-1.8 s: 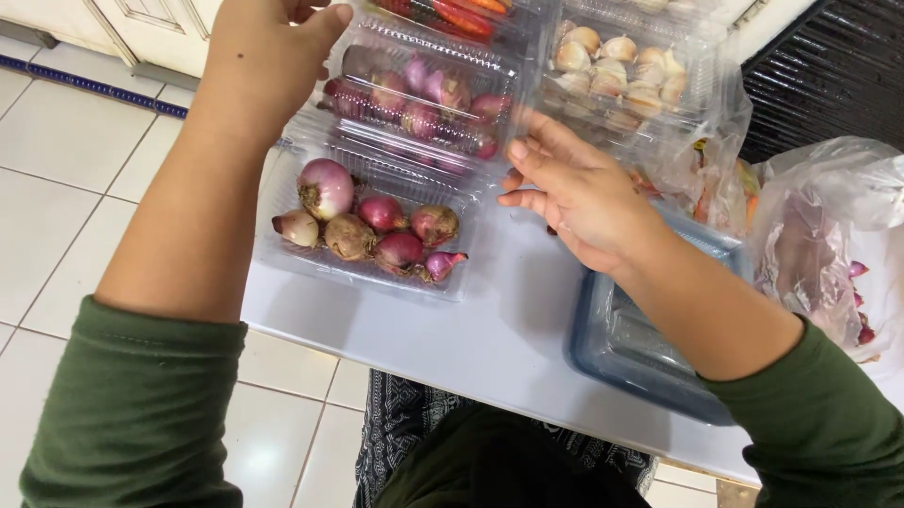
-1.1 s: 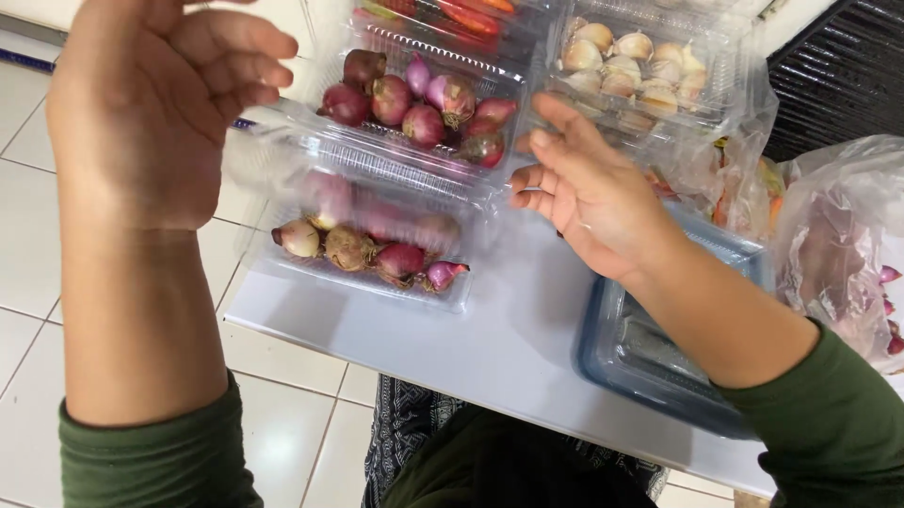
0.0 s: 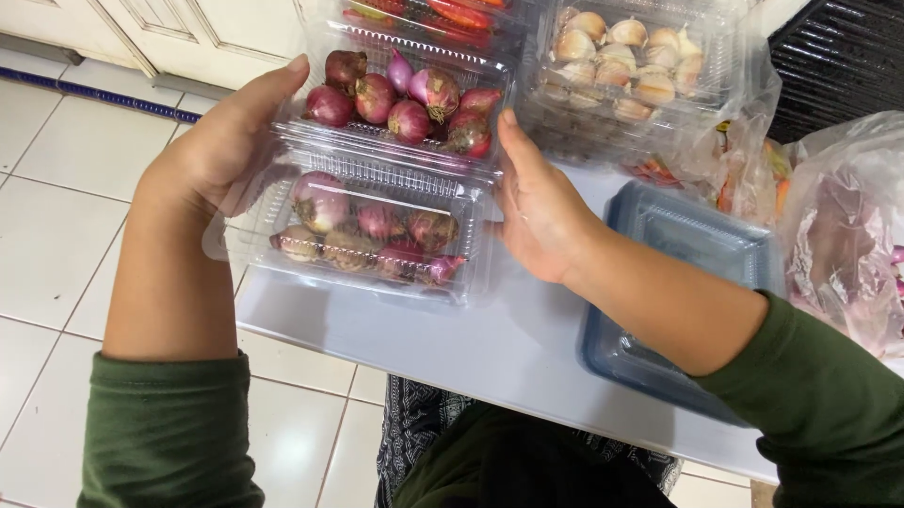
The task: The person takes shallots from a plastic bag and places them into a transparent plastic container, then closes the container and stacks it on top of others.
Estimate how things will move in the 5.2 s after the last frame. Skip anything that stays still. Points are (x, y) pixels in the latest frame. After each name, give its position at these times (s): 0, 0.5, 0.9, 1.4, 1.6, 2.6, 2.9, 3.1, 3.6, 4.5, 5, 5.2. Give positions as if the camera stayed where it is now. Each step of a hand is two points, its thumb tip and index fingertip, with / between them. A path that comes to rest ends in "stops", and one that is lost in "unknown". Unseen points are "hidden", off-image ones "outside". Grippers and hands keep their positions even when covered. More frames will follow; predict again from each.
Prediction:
translucent plastic bag of shallots: (850, 233) (850, 233) (850, 233) (850, 233) (850, 233) (850, 233) (850, 233) (850, 233) (832, 235) (813, 244) (816, 239) (817, 235)
left hand: (307, 66)/(351, 121) (304, 67)/(340, 107) (275, 31)/(337, 81) (270, 30)/(348, 99) (230, 14)/(261, 31) (753, 297)/(753, 262) (711, 305)/(726, 276) (720, 300)/(735, 278) (859, 289)/(855, 277) (842, 172)/(833, 167) (846, 172)/(834, 162) (876, 173)/(870, 147)
right hand: (511, 114)/(456, 115) (486, 107)/(438, 112) (516, 158)/(466, 151) (510, 149)/(433, 164) (569, 148)/(529, 167) (795, 297)/(764, 267) (765, 318)/(730, 280) (902, 272)/(868, 272) (882, 206)/(866, 208) (886, 212)/(875, 203) (839, 207)/(856, 192) (848, 195)/(856, 192)

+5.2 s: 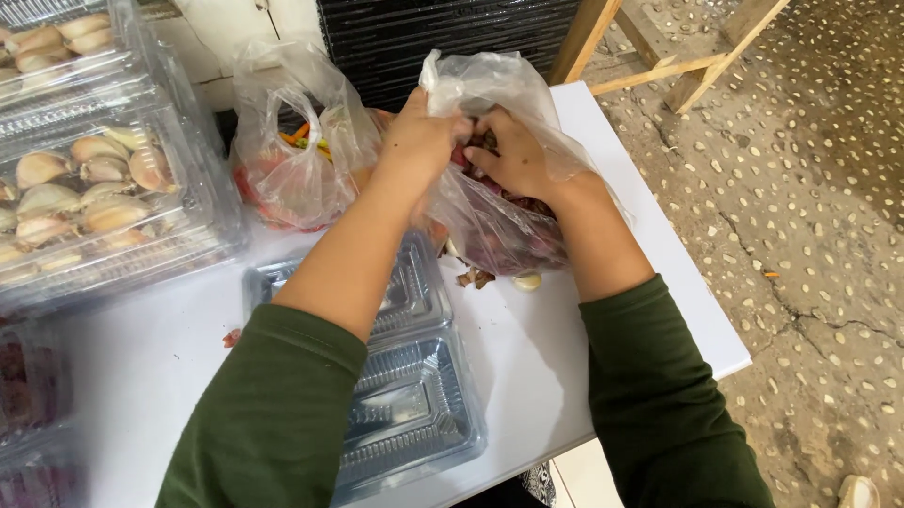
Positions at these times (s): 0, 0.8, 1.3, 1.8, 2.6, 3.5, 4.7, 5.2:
left hand: (462, 126)/(455, 97) (471, 131)/(437, 108) (471, 257)/(470, 236) (451, 265)/(446, 224) (435, 262)/(449, 231) (439, 265)/(454, 220) (512, 207)/(520, 197) (517, 230)/(521, 217)
right hand: (469, 149)/(479, 138) (535, 149)/(499, 143) (469, 181)/(470, 151) (458, 218)/(446, 174) (463, 224)/(451, 170) (475, 191)/(478, 155) (543, 152)/(553, 128) (522, 168)/(533, 142)

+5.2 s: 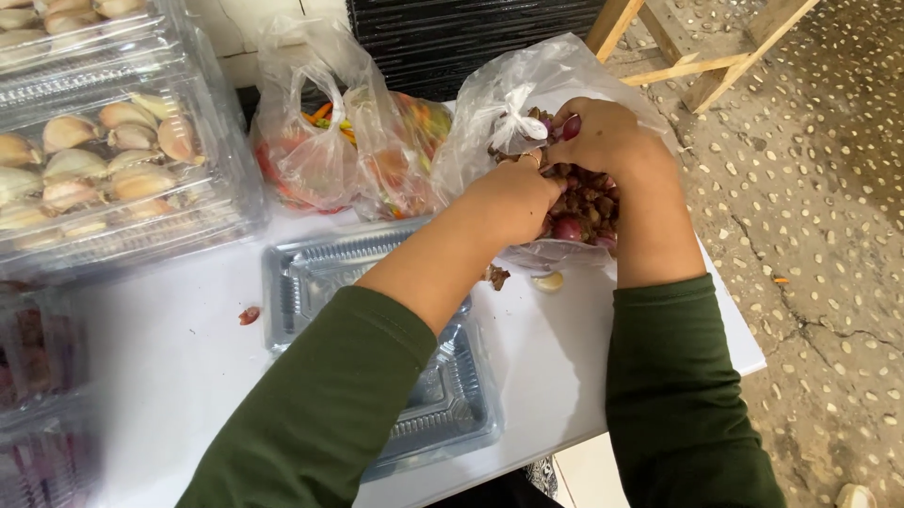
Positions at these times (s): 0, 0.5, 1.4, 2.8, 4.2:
large dark red shallot: hidden hidden (539, 200) (375, 331) (316, 384)
left hand: (538, 224)/(543, 211) (548, 211)/(547, 211) (346, 303)/(350, 284) (303, 333)/(285, 255) (323, 387)/(308, 277)
right hand: (546, 162)/(558, 136) (549, 175)/(558, 144) (511, 257)/(475, 223) (394, 354)/(357, 308) (373, 323)/(365, 294)

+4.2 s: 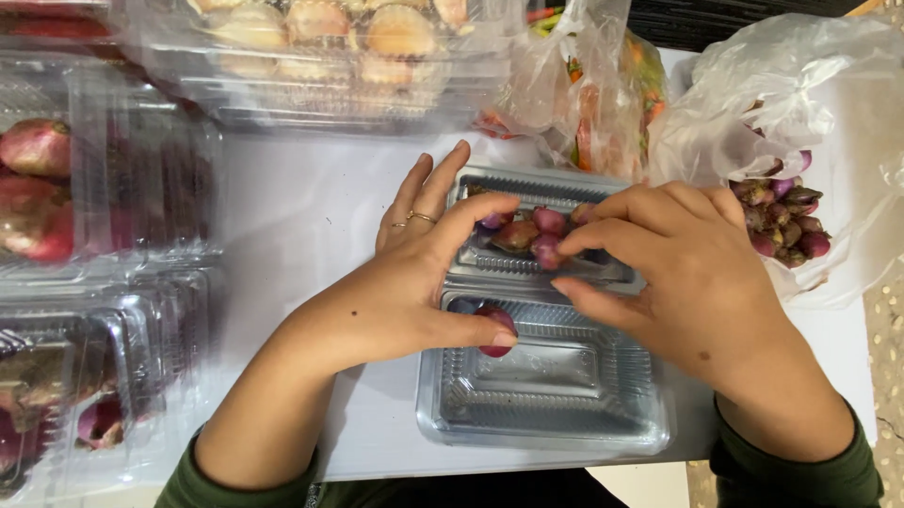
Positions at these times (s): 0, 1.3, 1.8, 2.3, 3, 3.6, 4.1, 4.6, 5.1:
pinkish purple shallot: (548, 251) (569, 308) (565, 332) (482, 392) (474, 398) (486, 389) (488, 388) (480, 396) (480, 396)
round light purple shallot: (586, 214) (586, 214) (586, 214) (586, 214) (586, 214) (586, 214) (601, 225) (531, 337) (532, 337)
left hand: (509, 341)/(521, 212) (490, 344)/(488, 332) (489, 363)/(476, 340) (471, 356)/(473, 346) (475, 356)/(480, 339) (486, 403)/(480, 339) (491, 392)/(494, 349) (491, 368)/(482, 333) (508, 374)/(491, 340)
right hand: (561, 285)/(566, 251) (565, 323)/(579, 295) (563, 346)/(570, 319) (514, 414)/(502, 393) (504, 393)/(507, 399) (525, 402)/(509, 395) (584, 248)/(579, 202) (562, 353)/(535, 345) (540, 358)/(532, 328)

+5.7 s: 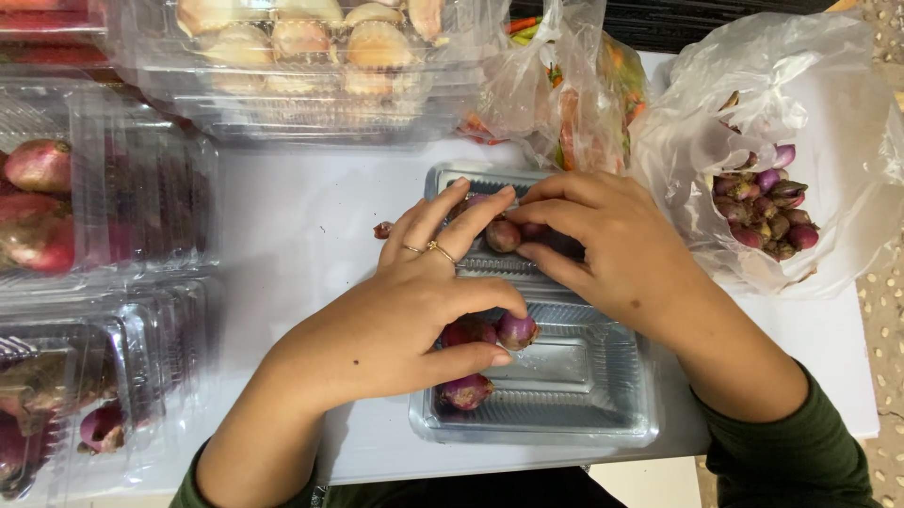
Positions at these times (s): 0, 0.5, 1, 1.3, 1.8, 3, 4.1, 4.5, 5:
small pink shallot: (533, 226) (540, 227) (504, 371) (503, 368) stops
reddish brown shallot: (501, 236) (501, 236) (501, 236) (501, 236) (503, 237) (523, 394) stops
violet shallot: (480, 206) (480, 206) (480, 206) (480, 206) (480, 206) (480, 206) (518, 244) (551, 257) (554, 368)
strip of dry shallot skin: hidden hidden hidden hidden hidden hidden (489, 247) (422, 237) (338, 225)
left hand: (502, 354)/(513, 336) (497, 341)/(507, 334) (495, 360)/(500, 339) (482, 388)/(498, 338) (497, 366)/(501, 331) (492, 327)/(497, 303) (494, 250)/(490, 255) (386, 179)/(394, 148) (533, 347)/(524, 340)
right hand: (521, 246)/(506, 221) (545, 248)/(527, 216) (534, 373)/(526, 383) (515, 379)/(525, 385) (517, 259)/(502, 213) (548, 290)/(520, 279) (534, 262)/(538, 230) (571, 280)/(544, 235) (578, 391)/(580, 378)

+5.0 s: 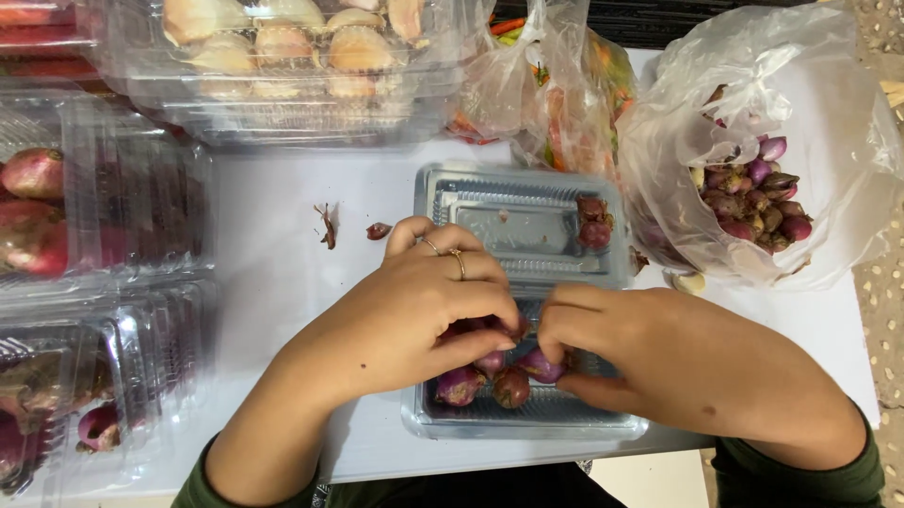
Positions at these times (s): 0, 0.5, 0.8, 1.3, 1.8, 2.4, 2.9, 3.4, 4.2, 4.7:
violet shallot: (542, 364) (548, 386) (538, 395) stops
red double-bulb shallot: (593, 223) (593, 223) (593, 223) (597, 227) (595, 299) (564, 349) (601, 361) hidden hidden hidden
small brown shallot: hidden hidden hidden hidden hidden hidden hidden hidden (627, 366) (590, 342)
small dark purple shallot: hidden hidden hidden hidden hidden hidden hidden hidden (589, 373) (569, 372)
left hand: (515, 343)/(507, 336) (530, 372)/(532, 368) (551, 401)/(551, 390) (548, 405)/(547, 394) (543, 366)/(518, 356) (541, 350)/(528, 354) (588, 328)/(576, 334) (764, 239)/(763, 245) (592, 389)/(577, 368) (569, 345)/(549, 339)
right hand: (564, 386)/(565, 373) (563, 404)/(553, 384) (556, 398)/(564, 385) (592, 252)/(582, 207) (617, 332)/(592, 319) (563, 377)/(561, 356) (801, 179)/(778, 164) (749, 170)/(732, 159) (625, 382)/(608, 365) (598, 356)/(584, 346)

